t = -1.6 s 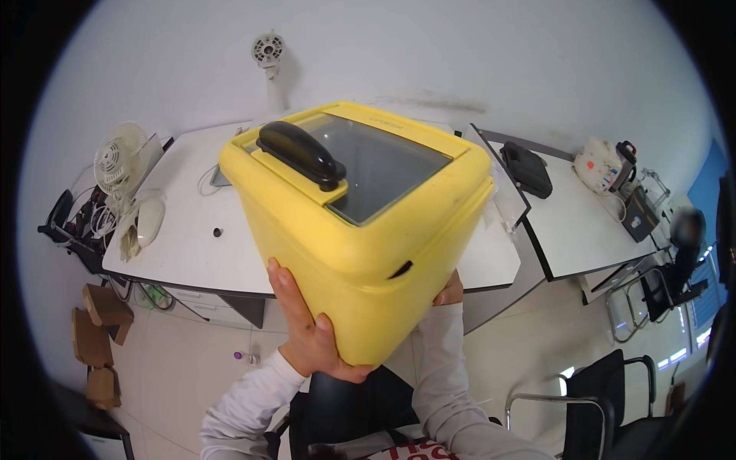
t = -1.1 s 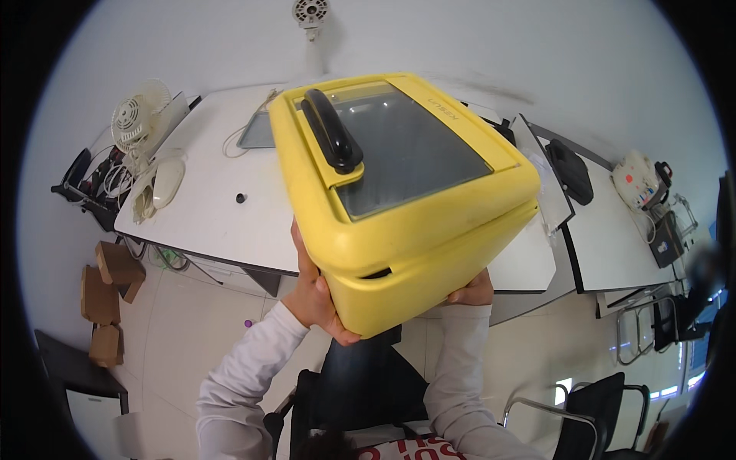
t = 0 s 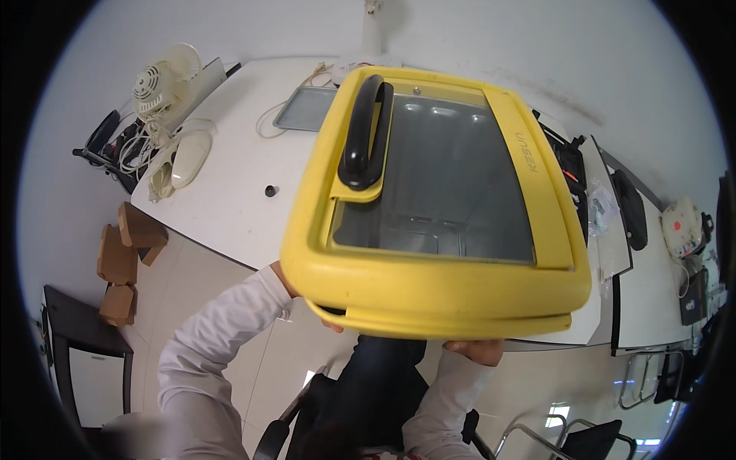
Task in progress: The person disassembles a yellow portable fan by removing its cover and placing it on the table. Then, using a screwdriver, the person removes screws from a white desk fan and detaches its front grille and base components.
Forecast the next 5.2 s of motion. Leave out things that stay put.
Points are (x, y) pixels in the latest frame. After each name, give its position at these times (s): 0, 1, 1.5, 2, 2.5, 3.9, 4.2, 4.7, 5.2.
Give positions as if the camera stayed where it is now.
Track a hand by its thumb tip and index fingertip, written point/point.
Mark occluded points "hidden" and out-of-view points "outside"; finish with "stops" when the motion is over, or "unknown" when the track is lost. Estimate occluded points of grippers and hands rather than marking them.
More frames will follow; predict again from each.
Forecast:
yellow mini oven with glass door and power cord: (437, 207) (418, 213) (392, 219) (393, 215) (403, 219) (401, 213) (409, 210) (428, 211) (437, 208)
left hand: (338, 319)/(375, 274) (341, 312)/(352, 261) (267, 132)/(327, 125) (281, 128)/(308, 124) (285, 139)/(301, 125) (283, 132)/(291, 124) (291, 146)/(288, 94) (339, 195)/(327, 102) (345, 191)/(335, 96)
right hand: (447, 343)/(463, 302) (424, 333)/(446, 308) (417, 326)/(462, 275) (422, 326)/(469, 254) (440, 309)/(472, 226) (429, 305)/(456, 242) (425, 305)/(459, 242) (406, 309)/(455, 249) (405, 317)/(456, 257)

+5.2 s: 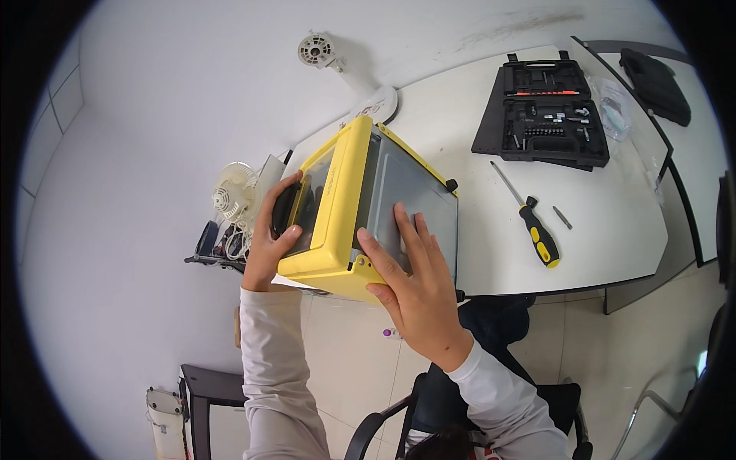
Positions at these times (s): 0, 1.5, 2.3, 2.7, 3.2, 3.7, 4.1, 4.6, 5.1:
yellow mini oven with glass door and power cord: (366, 209) (370, 213) (387, 207) (394, 208) (402, 211) (405, 213) (406, 213) (408, 215) (410, 209)
left hand: (301, 226)/(296, 177) (328, 185)/(333, 141) (356, 183)/(351, 123) (362, 184)/(345, 122) (372, 190)/(358, 120) (371, 166)/(373, 146) (366, 172)/(372, 147) (368, 170)/(372, 147) (394, 156)/(347, 114)
right hand: (363, 285)/(357, 236) (408, 152)/(401, 139) (405, 159)/(394, 131) (403, 160)/(393, 131) (408, 163)/(396, 134) (409, 158)/(401, 143) (407, 159)/(400, 141) (404, 169)/(399, 148) (408, 161)/(402, 144)

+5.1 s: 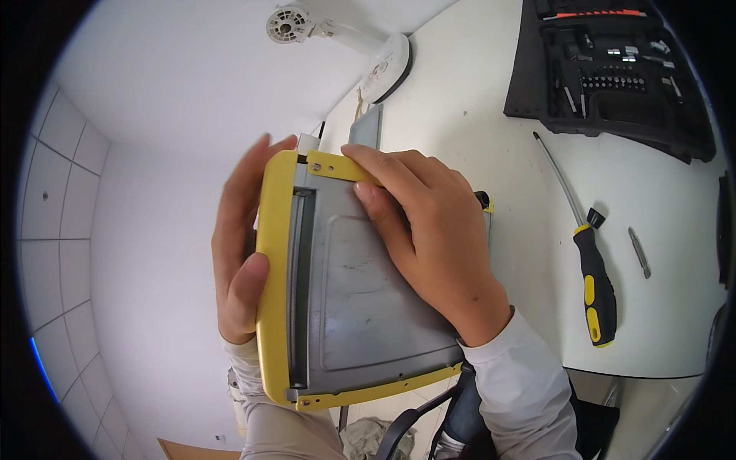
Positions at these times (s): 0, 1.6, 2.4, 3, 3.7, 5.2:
yellow mini oven with glass door and power cord: (362, 282) (376, 295) (372, 268) (334, 295) (391, 217) hidden
right hand: (367, 187)/(357, 156) (412, 383)/(468, 311) (385, 338)/(369, 259) (347, 347)/(292, 318) (351, 364)/(302, 336) unknown

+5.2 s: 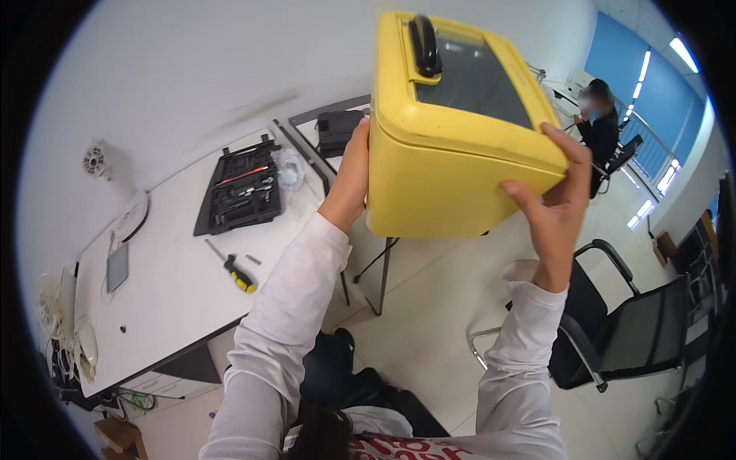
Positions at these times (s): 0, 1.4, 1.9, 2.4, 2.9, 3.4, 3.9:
yellow mini oven with glass door and power cord: (462, 132) (443, 141) (447, 143) (442, 147) (436, 138) (427, 124) (415, 111)
left hand: (366, 121)/(399, 128) (400, 132)/(404, 137) (429, 134)/(420, 118) (450, 157)/(439, 119) (458, 162)/(447, 129) (462, 137)/(446, 111) (448, 120)/(434, 96)
right hand: (500, 185)/(545, 124) (468, 134)/(481, 114) (489, 158)/(492, 152) (490, 150)/(481, 155) (481, 149)/(473, 155) (466, 178)/(469, 170) (465, 182)/(466, 171)

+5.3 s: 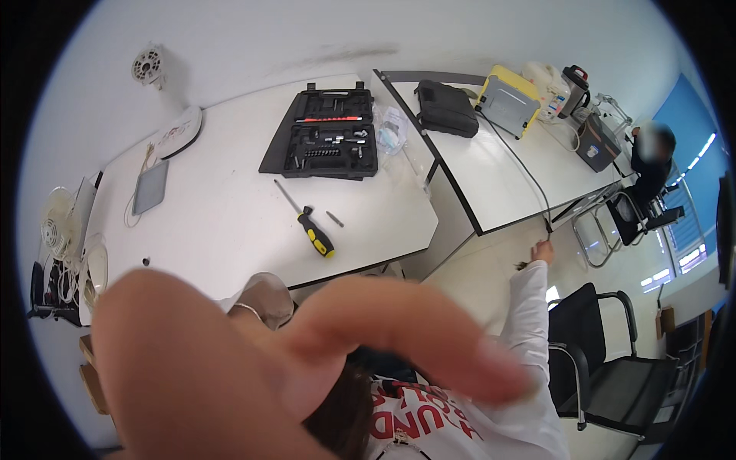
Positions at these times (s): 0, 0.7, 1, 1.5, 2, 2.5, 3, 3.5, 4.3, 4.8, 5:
small black rubber foot: (146, 261) (146, 261) (146, 261) (146, 261) (146, 261) (146, 261) (146, 261) (146, 261) (146, 261) (170, 250) (184, 245)
small black rubber foot: (307, 210) (307, 210) (307, 210) (307, 210) (307, 210) (307, 210) (307, 210) (307, 210) (307, 210) (320, 204) (327, 191)
left hand: outside/(310, 458) (351, 432)/(331, 411) (367, 424)/(344, 403) (267, 453)/(233, 440) outside (213, 375)/(209, 355) (231, 375)/(235, 357) (238, 372)/(242, 359) (170, 345)/(162, 338) (157, 259)/(155, 245) (156, 258)/(156, 248)
right hand: (545, 239)/(543, 237) (554, 160)/(554, 153) (529, 155)/(528, 149) (535, 175)/(541, 173) (514, 191)/(519, 178) (276, 376)/(323, 389) outside outside (319, 328)/(327, 338) (333, 210)/(325, 197) (337, 198)/(334, 185)

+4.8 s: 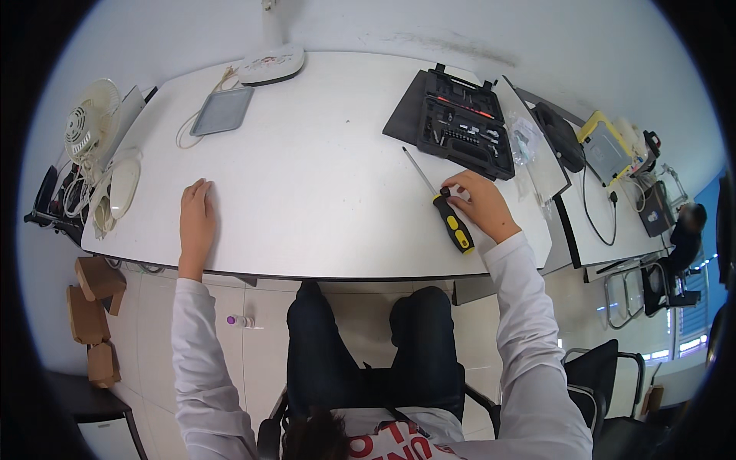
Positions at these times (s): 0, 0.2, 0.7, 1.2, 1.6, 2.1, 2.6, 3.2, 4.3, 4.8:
small black rubber foot: (246, 185) (274, 183) (370, 181) (392, 197) (367, 221) (370, 220) (381, 189) hidden hidden hidden
small black rubber foot: (445, 191) (463, 179) (454, 180) (415, 200) (372, 212) (375, 209) (382, 183) hidden hidden hidden
left hand: (205, 199)/(207, 182) (205, 198)/(208, 185) (360, 173)/(370, 174) (382, 188)/(395, 189) (369, 198)/(379, 193) (374, 198)/(383, 192) (379, 171)/(385, 165) (431, 108)/(431, 100) unknown
right hand: (452, 201)/(448, 185) (464, 190)/(466, 174) (453, 194)/(450, 173) (414, 215)/(408, 193) (425, 196)/(417, 169) (437, 204)/(434, 192) (458, 171)/(456, 167) (472, 118)/(463, 117) (631, 324)/(707, 254) unknown

